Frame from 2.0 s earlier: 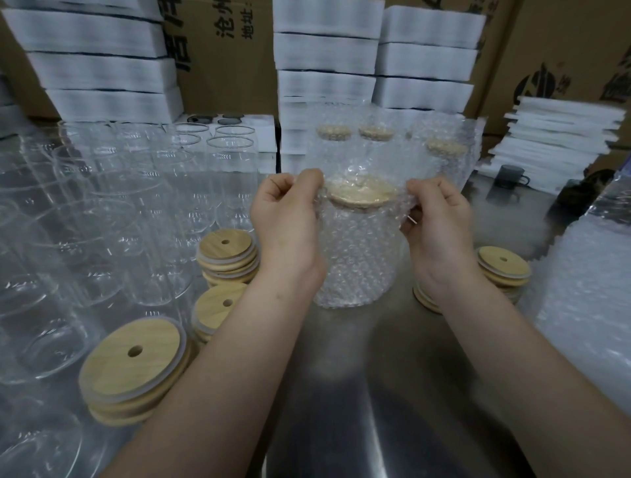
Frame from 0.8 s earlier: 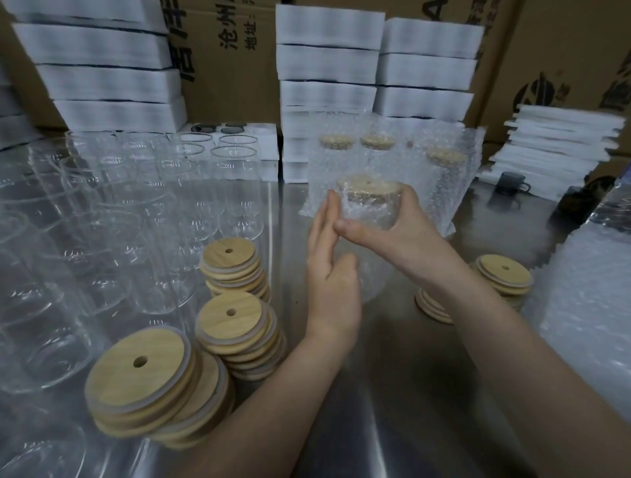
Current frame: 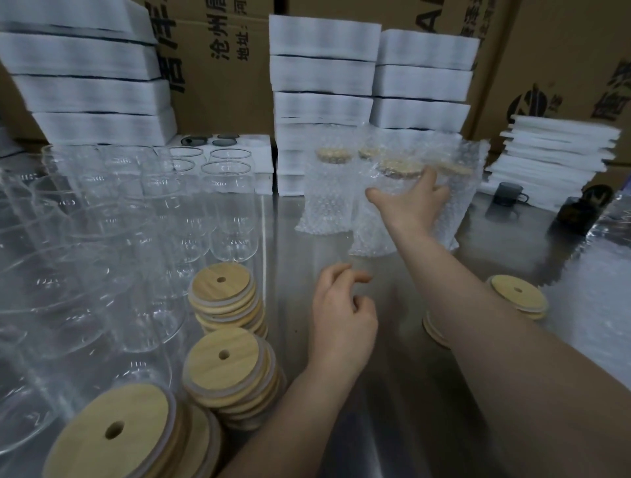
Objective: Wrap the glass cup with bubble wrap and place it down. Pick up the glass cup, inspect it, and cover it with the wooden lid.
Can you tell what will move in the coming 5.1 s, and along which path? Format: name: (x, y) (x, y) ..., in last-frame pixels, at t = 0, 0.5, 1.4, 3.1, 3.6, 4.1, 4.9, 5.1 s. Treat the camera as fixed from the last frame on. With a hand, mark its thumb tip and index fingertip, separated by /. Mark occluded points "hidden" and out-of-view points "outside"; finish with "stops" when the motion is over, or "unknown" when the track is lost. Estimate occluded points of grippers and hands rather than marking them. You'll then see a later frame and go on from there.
clear glass cup: (232, 212) (232, 212) (232, 212) (232, 212) (229, 214) (285, 206) (366, 271) (358, 270)
right hand: (370, 186)/(421, 167) (374, 180)/(421, 169) (409, 234)/(462, 210) (393, 213)/(402, 191) (221, 195)/(228, 171) (285, 184)/(307, 177) (384, 223)/(380, 208) (374, 236)/(376, 207)

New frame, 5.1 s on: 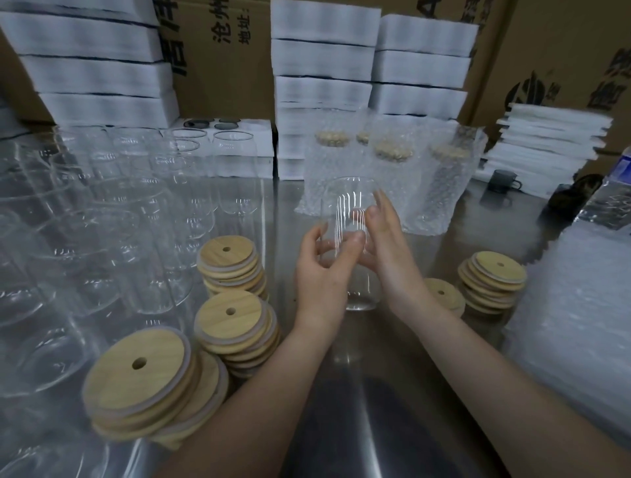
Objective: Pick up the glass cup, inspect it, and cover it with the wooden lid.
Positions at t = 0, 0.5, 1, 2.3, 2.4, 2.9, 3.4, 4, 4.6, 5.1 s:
left hand: (366, 238)/(334, 221) (326, 225)/(333, 221) (379, 242)/(326, 208) (369, 242)/(323, 213) (372, 241)/(320, 214) (335, 217)/(350, 227) (359, 228)/(328, 213) (316, 218)/(332, 209) (313, 234)/(319, 222) (374, 237)/(324, 202)
right hand: (367, 209)/(371, 186) (377, 203)/(338, 214) (371, 207)/(367, 190) (365, 205)/(348, 215) (370, 199)/(350, 217) (362, 214)/(339, 227) (362, 202)/(342, 214) (372, 212)/(359, 220) (383, 197)/(329, 214) (382, 191)/(353, 206)

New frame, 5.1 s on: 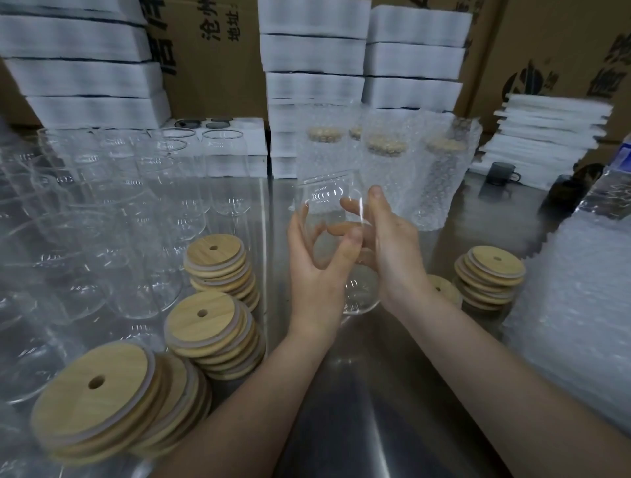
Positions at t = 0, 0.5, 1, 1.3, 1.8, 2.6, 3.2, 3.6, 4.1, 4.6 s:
clear glass cup: (339, 243) (347, 245) (356, 227) (344, 232) (342, 239) (328, 223) (313, 238) (320, 232) (322, 236) (321, 242)
left hand: (363, 234)/(313, 199) (348, 223)/(318, 197) (390, 248)/(326, 182) (370, 259)/(331, 189) (344, 272)/(340, 205) (364, 242)/(296, 196) (316, 211)/(302, 223) (287, 210)/(332, 211) (318, 216)/(359, 232) (288, 218)/(345, 228)
right hand: (372, 187)/(343, 203) (381, 172)/(336, 191) (355, 199)/(356, 180) (354, 196)/(365, 184) (377, 188)/(378, 195) (361, 211)/(344, 180) (345, 226)/(334, 216) (309, 304)/(323, 212) (335, 232)/(331, 208) (326, 277)/(331, 211)

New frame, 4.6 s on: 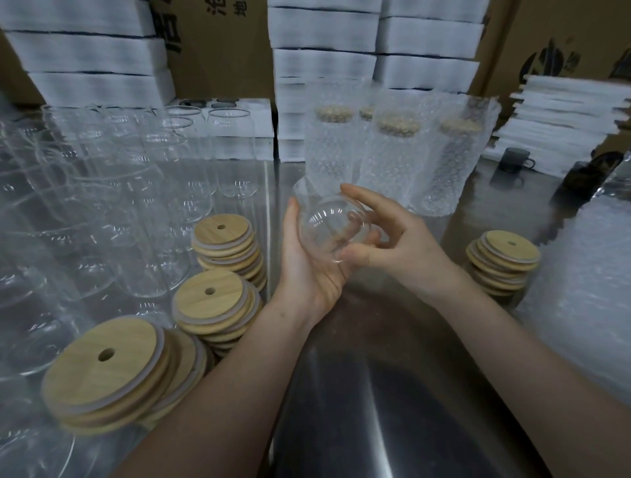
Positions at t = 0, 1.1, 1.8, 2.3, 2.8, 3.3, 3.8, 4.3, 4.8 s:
clear glass cup: (330, 223) (344, 214) (301, 189) (310, 197) (316, 202) stops
round wooden lid with hole: hidden hidden (435, 278) (390, 231) (397, 226) (398, 225) (380, 216) (399, 211) (403, 223)
left hand: (297, 198)/(355, 210) (315, 194)/(345, 204) (343, 205)/(275, 192) (339, 220)/(278, 191) (338, 227)/(266, 183) (352, 237)/(317, 164) (402, 251)/(401, 197) (403, 258)/(405, 204) (385, 240)/(380, 207)
right hand: (336, 258)/(342, 190) (410, 203)/(388, 187) (417, 269)/(423, 254) (396, 206)/(380, 216) (366, 239)/(377, 215) (414, 193)/(382, 210) (407, 202)/(372, 198) (420, 199)/(390, 189) (418, 183)/(379, 214)

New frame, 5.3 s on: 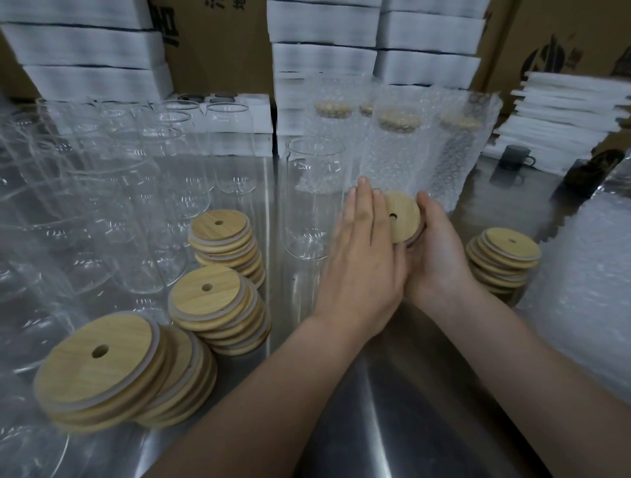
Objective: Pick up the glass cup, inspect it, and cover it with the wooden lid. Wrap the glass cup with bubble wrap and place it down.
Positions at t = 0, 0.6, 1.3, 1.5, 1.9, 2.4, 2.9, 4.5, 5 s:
clear glass cup: (314, 199) (314, 199) (314, 199) (315, 198) (333, 194) (355, 209) (358, 210) (302, 196) (298, 197)
round wooden lid with hole: (396, 217) (415, 199) (407, 212) (402, 210) (407, 197) (405, 184) (404, 184) (303, 144) (299, 143)
left hand: (394, 236)/(374, 186) (426, 261)/(431, 214) (343, 221)/(266, 185) (344, 230)/(271, 195) (339, 240)/(290, 188) (324, 252)/(322, 183) (330, 253)/(326, 183) (329, 224)/(260, 198) (321, 229)/(261, 177)
right hand: (412, 195)/(369, 204) (447, 188)/(407, 178) (434, 192)/(397, 188) (423, 190)/(392, 185) (417, 182)/(415, 157) (406, 186)/(406, 151) (406, 185)/(403, 145) unknown

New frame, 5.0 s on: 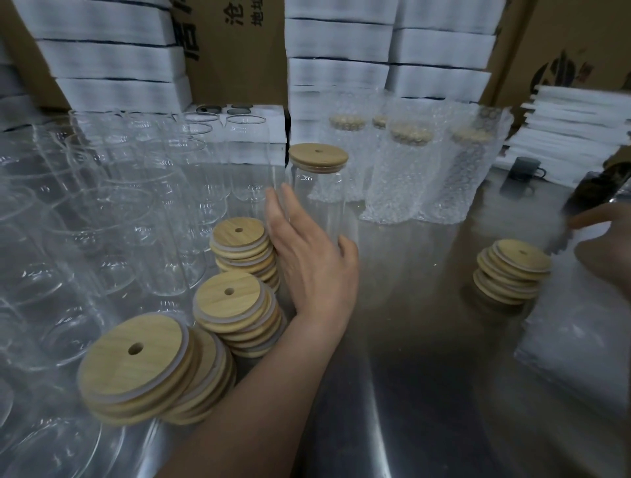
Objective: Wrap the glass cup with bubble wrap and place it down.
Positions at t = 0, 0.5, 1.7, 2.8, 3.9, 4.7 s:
clear glass cup: (317, 205) (317, 205) (317, 205) (317, 205) (398, 165) (440, 188)
round wooden lid with hole: (318, 156) (318, 156) (318, 156) (318, 156) (481, 109) (493, 135)
bubble wrap pouch: hidden hidden (388, 262) (384, 241) (375, 236) (390, 228)
left hand: (336, 237)/(280, 187) (380, 249)/(390, 196) (370, 232)/(368, 245) (372, 250)/(357, 227) (355, 223)/(369, 259) (368, 217)/(365, 234)

